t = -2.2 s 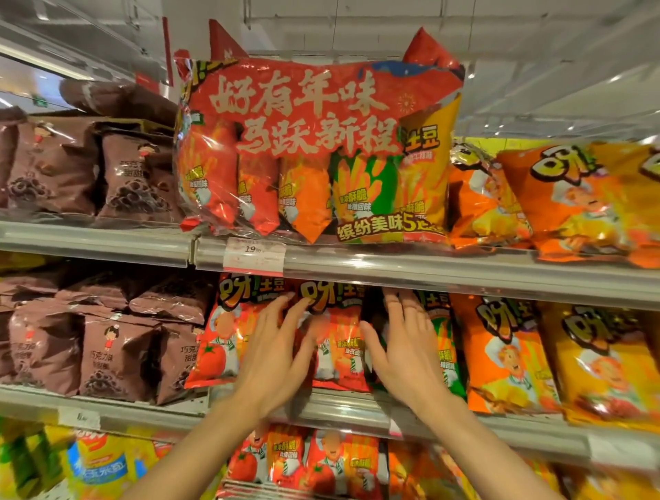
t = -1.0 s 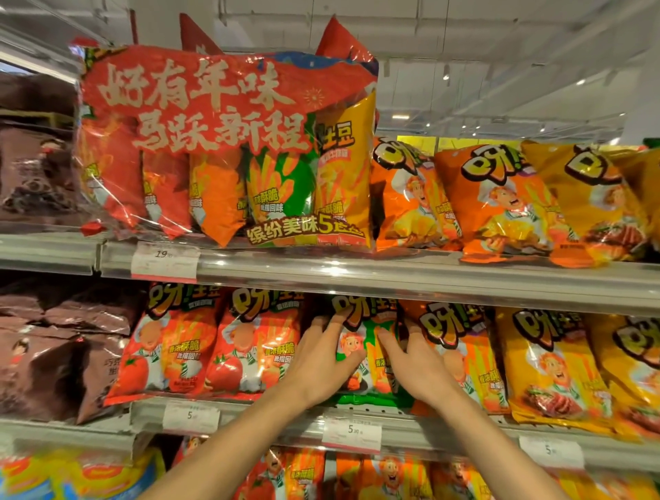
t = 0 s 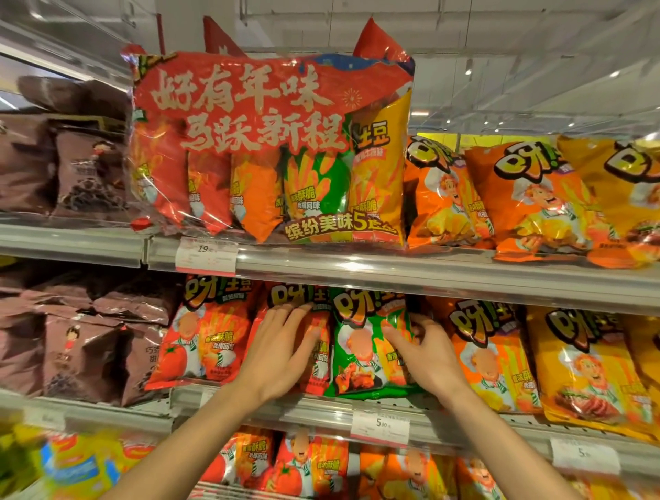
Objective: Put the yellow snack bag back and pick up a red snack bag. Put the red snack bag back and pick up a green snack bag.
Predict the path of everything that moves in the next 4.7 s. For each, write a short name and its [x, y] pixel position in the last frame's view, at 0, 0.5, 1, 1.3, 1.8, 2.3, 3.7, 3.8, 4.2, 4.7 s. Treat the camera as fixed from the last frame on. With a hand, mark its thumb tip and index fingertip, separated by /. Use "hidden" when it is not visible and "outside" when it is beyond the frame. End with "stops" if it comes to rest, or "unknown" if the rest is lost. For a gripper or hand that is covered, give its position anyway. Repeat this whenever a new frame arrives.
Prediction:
green potato stick bag: [371, 342] [388, 353] [507, 417] outside outside outside outside outside outside outside
left hand: [316, 328]/[309, 302] [368, 355]/[353, 303] [491, 442]/[464, 369] outside outside outside outside outside outside outside
right hand: [382, 323]/[402, 318] [416, 333]/[425, 333] [544, 405]/[548, 397] outside outside outside outside outside outside outside

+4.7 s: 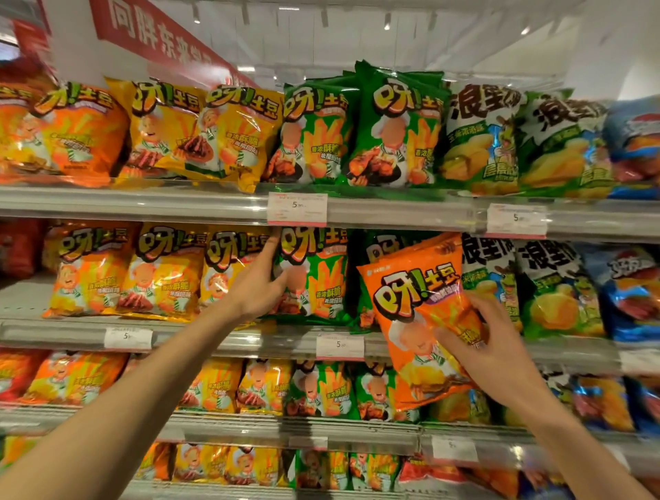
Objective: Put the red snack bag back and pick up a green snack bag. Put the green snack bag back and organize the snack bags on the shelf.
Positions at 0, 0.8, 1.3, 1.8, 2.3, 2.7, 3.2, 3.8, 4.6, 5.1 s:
orange potato stick bag: [425, 320] [414, 322] [392, 322] [283, 332] outside outside outside [12, 272] [17, 269] [17, 269]
left hand: [293, 268]/[280, 230] [304, 283]/[290, 247] [380, 340]/[348, 273] [258, 352]/[223, 282] outside outside outside outside outside outside
right hand: [434, 329]/[452, 297] [427, 329]/[443, 301] [406, 328]/[419, 304] [289, 339]/[308, 312] outside/[20, 325] outside outside/[24, 242] outside/[44, 250] outside outside

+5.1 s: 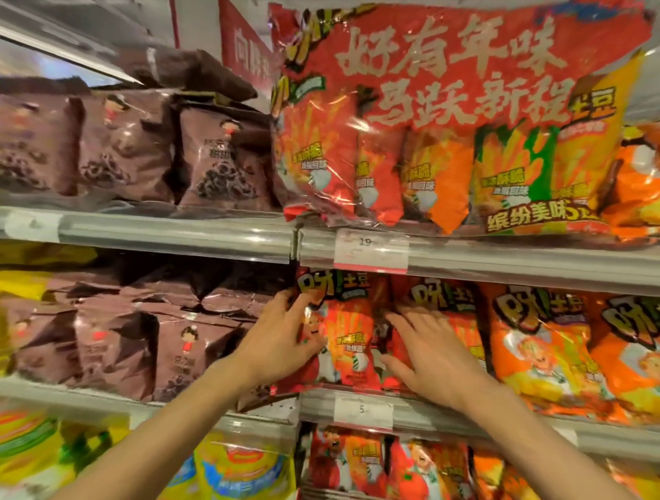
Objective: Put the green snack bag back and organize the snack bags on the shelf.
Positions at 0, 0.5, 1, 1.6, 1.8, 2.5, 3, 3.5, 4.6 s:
left hand: [326, 338]/[317, 291] [336, 360]/[333, 277] [338, 363]/[340, 288] [374, 350]/[370, 317] [433, 347]/[422, 299] [460, 354]/[427, 310] [414, 324]/[406, 291] [371, 326]/[358, 292] [551, 356]/[512, 297]
right hand: [380, 352]/[387, 313] [341, 359]/[365, 292] [346, 355]/[363, 283] [442, 318]/[465, 301] [462, 334]/[474, 299] [454, 365]/[470, 298] [460, 339]/[474, 299] [397, 332]/[416, 318] [570, 369]/[568, 303]

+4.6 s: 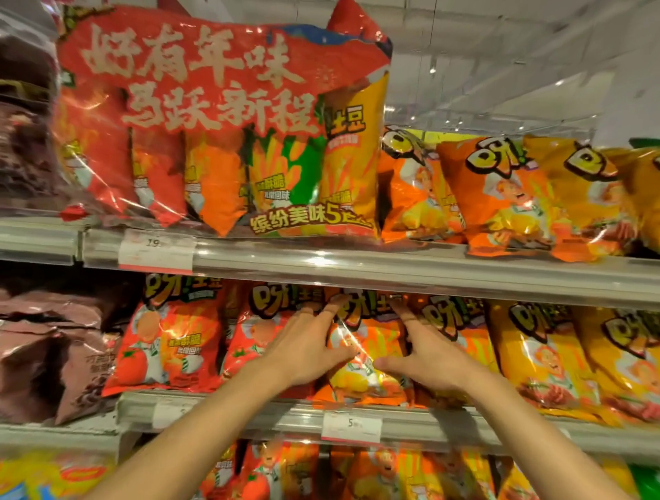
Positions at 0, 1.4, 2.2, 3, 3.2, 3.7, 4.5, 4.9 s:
yellow potato stick bag: [541, 356] [541, 356] [541, 356] [541, 356] [541, 356] [541, 356] [524, 358] [537, 360]
left hand: [358, 350]/[342, 297] [300, 337]/[290, 304] [455, 352]/[436, 309] [428, 340]/[421, 309] [401, 346]/[385, 319] [396, 353]/[396, 307] [521, 374]/[505, 338] [569, 372]/[544, 320]
right hand: [371, 362]/[392, 301] [323, 345]/[346, 317] [473, 351]/[489, 314] [459, 350]/[461, 315] [435, 351]/[438, 321] [425, 351]/[440, 332] [556, 353]/[568, 324] [560, 367]/[562, 319]

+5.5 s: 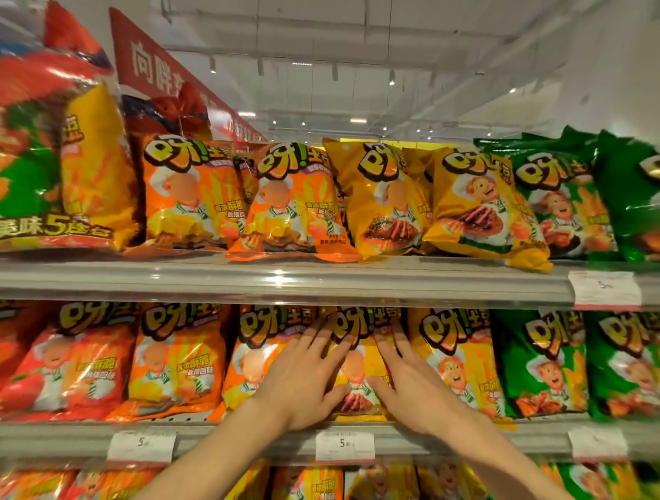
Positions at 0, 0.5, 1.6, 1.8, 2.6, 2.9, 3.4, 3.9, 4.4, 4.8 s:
green potato stick bag: [542, 363] [542, 363] [542, 363] [542, 363] [542, 363] [542, 363] [537, 362] [532, 360] [527, 361] [542, 362]
left hand: [354, 381]/[354, 326] [397, 369]/[393, 323] [444, 358]/[409, 317] [406, 350]/[383, 327] [402, 349]/[383, 325] [487, 359]/[472, 321] [572, 360]/[532, 302] [570, 370]/[527, 307] [567, 373]/[525, 312] [568, 363]/[525, 307]
right hand: [366, 371]/[377, 326] [439, 359]/[454, 322] [472, 351]/[485, 309] [432, 354]/[439, 334] [458, 346]/[466, 324] [561, 348]/[583, 323] [574, 368]/[583, 305] [573, 374]/[575, 300] [584, 386]/[567, 339] [584, 372]/[572, 313]

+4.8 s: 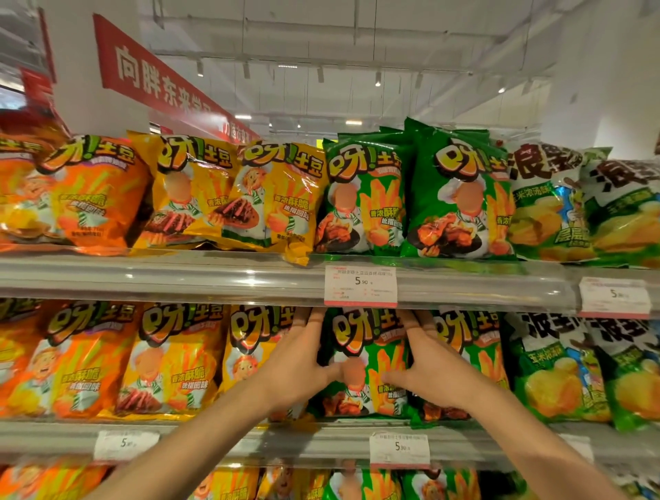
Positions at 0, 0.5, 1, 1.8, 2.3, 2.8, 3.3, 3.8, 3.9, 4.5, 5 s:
left hand: [354, 364]/[334, 305] [299, 350]/[293, 324] [298, 349]/[292, 321] [445, 376]/[433, 327] [466, 373]/[447, 325] [471, 360]/[451, 305] [422, 360]/[406, 324] [403, 354]/[387, 314] [405, 355]/[390, 317] [592, 369]/[570, 320] [572, 338]/[528, 306]
right hand: [379, 373]/[394, 312] [324, 373]/[348, 353] [327, 360]/[330, 321] [482, 371]/[500, 315] [482, 372]/[492, 303] [482, 353]/[483, 305] [462, 355]/[469, 311] [441, 356]/[453, 312] [461, 355]/[472, 313] [592, 369]/[583, 311] [590, 383]/[568, 314]

